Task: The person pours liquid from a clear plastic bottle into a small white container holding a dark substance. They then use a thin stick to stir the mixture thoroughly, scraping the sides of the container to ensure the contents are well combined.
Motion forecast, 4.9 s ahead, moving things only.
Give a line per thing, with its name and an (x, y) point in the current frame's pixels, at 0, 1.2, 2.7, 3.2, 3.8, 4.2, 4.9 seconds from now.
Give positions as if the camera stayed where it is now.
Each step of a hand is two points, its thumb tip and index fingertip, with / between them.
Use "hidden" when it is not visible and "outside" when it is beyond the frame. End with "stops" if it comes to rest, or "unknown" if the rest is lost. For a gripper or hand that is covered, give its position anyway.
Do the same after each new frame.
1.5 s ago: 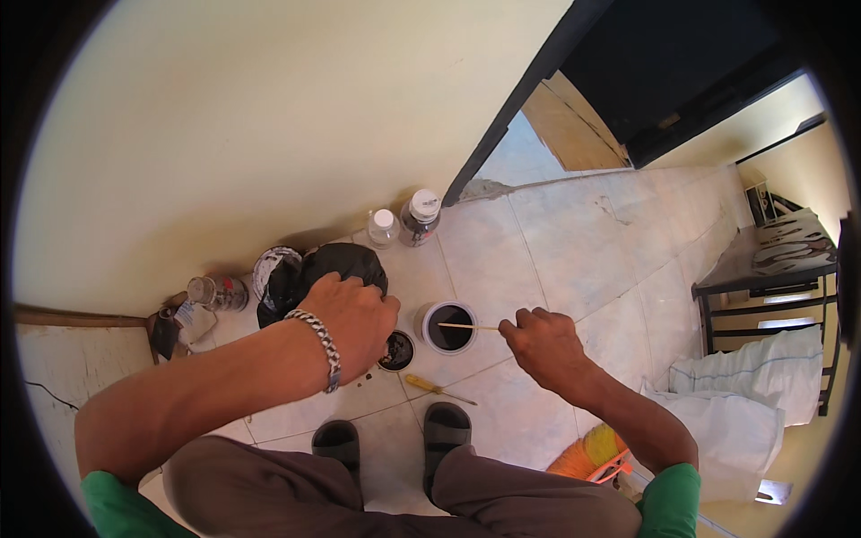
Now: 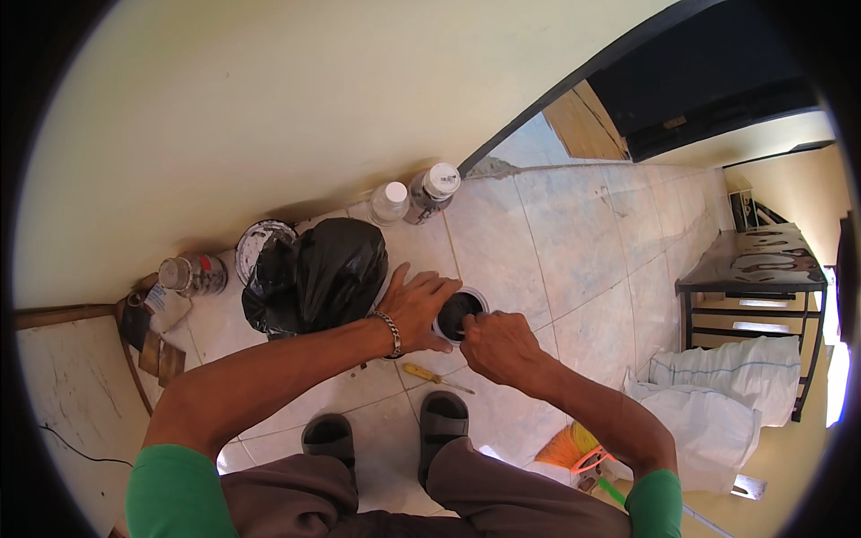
thin wooden stirring stick: (465, 327) (465, 301) (477, 303) (465, 330) (471, 327) (464, 332) (466, 333)

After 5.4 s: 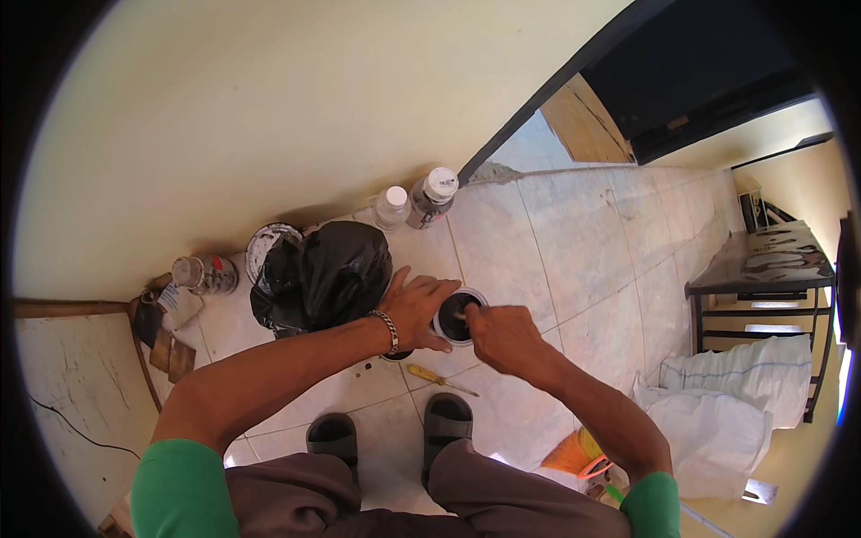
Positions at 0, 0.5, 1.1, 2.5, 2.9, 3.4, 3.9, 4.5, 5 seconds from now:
thin wooden stirring stick: (461, 316) (481, 307) (471, 317) (500, 323) (475, 331) (476, 335) (471, 330) (483, 323) (473, 318)
left hand: (446, 350)/(457, 284) (446, 351)/(456, 284) (445, 350)/(455, 282) (401, 368)/(400, 331) (434, 351)/(443, 283) (426, 353)/(432, 287) (412, 355)/(414, 295) (397, 368)/(419, 308) (379, 377)/(417, 332)
right hand: (482, 333)/(484, 326) (485, 326)/(494, 320) (488, 323)/(493, 322) (526, 328)/(524, 333) (490, 333)/(491, 332) (496, 332)/(498, 336) (487, 331)/(491, 332) (489, 335)/(494, 335) (485, 341)/(484, 331)

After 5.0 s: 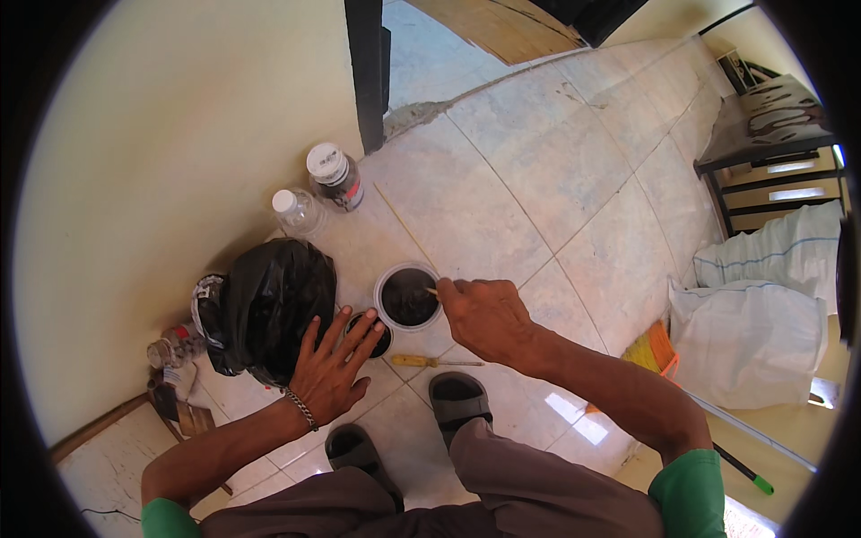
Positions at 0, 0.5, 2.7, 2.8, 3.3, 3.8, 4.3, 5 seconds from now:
thin wooden stirring stick: (432, 291) (432, 297) (439, 303) (444, 309) (447, 286) (454, 296) (469, 298) (461, 290)
left hand: (362, 381)/(377, 326) (359, 377)/(380, 325) (362, 364)/(390, 321) (366, 365)/(393, 320) (372, 364)/(396, 316) stops
right hand: (453, 312)/(450, 300) (444, 304)/(449, 300) (454, 311)/(462, 307) (459, 307)/(465, 303) (457, 302)/(462, 302) (471, 299)/(478, 298) (505, 299)/(512, 299) (486, 296)/(492, 296)

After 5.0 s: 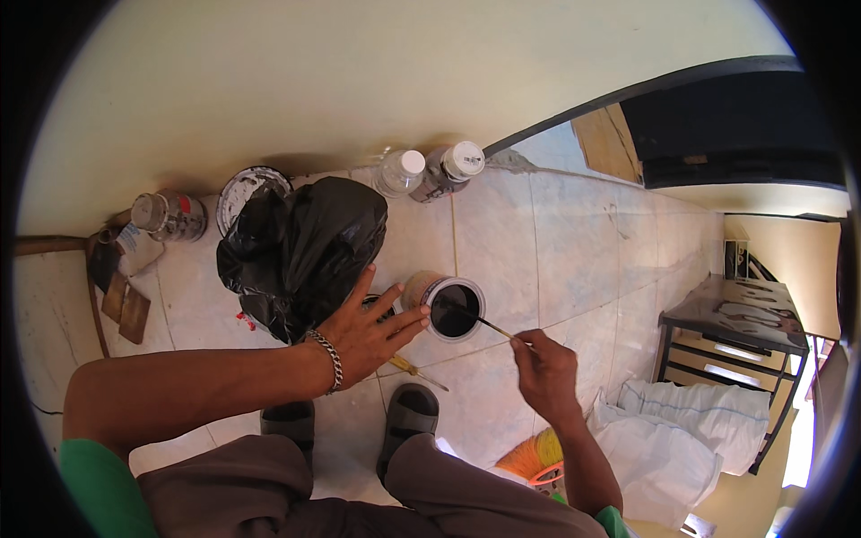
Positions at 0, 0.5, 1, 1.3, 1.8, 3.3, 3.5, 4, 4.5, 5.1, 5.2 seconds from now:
thin wooden stirring stick: (494, 327) (466, 319) (458, 333) (475, 327) (462, 334) (475, 329) (466, 335) (474, 331) (482, 324) (471, 333) (465, 327)
left hand: (378, 347)/(423, 317) (399, 311)/(393, 325) (401, 288)/(449, 294) (411, 287)/(451, 287) stops
right hand: (513, 342)/(516, 344) (478, 333)/(480, 328) (468, 339)/(472, 343) (474, 341)/(474, 342) (468, 340)/(471, 347) (475, 338)/(475, 342) stops

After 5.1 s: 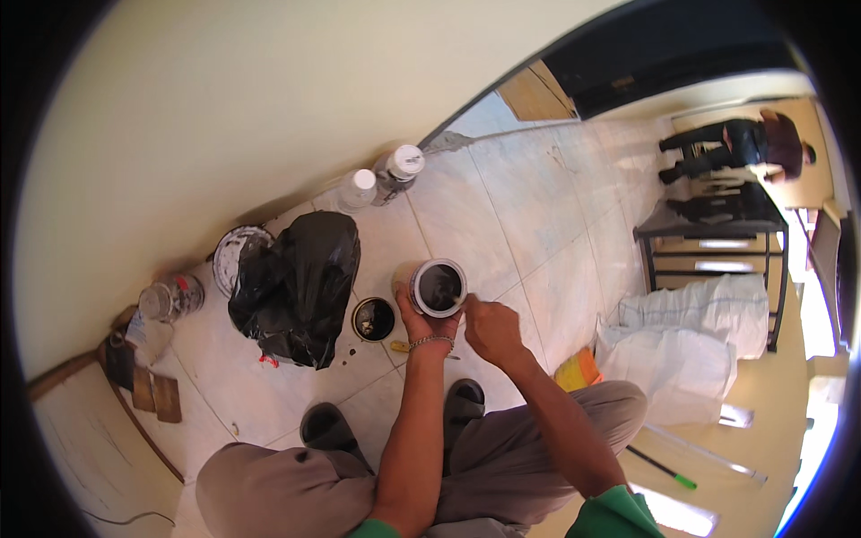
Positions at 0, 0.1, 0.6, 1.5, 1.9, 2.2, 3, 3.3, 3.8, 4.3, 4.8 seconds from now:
thin wooden stirring stick: (459, 303) (452, 300) (444, 308) (451, 281) (442, 291) (442, 277) (457, 287) (469, 276) (463, 296) (469, 278) (460, 292)
small white container of dark mixture: (437, 288) (434, 288) (433, 287) (427, 279) (429, 276) (424, 278) (441, 280) (450, 280) stops
left hand: (393, 283)/(427, 270) (393, 282)/(426, 270) (390, 277)/(423, 269) (389, 276)/(420, 264) (414, 309)/(377, 294) (439, 299)/(405, 251) (448, 312)/(427, 251) (455, 309)/(439, 249) (459, 311)/(439, 249) (455, 307)/(440, 243) (453, 306)/(443, 242)
right hand: (466, 311)/(467, 308) (463, 309)/(466, 306) (457, 310)/(464, 306) (460, 299)/(462, 294) (457, 294)/(459, 288) (457, 291)/(456, 289) (475, 300)/(474, 289) stops

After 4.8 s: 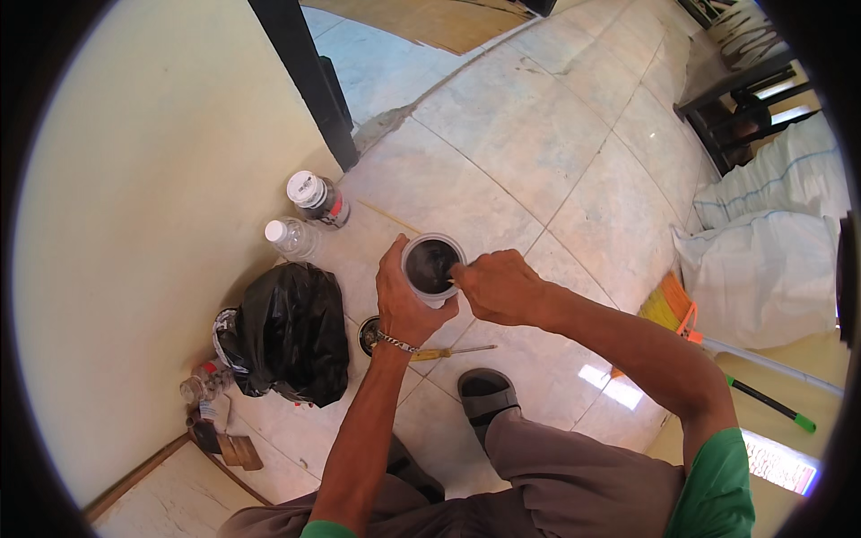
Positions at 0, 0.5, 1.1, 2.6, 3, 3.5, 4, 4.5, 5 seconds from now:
thin wooden stirring stick: (451, 280) (459, 258) (461, 259) (452, 284) (451, 283) (455, 267) (448, 264) (449, 279) (456, 268)

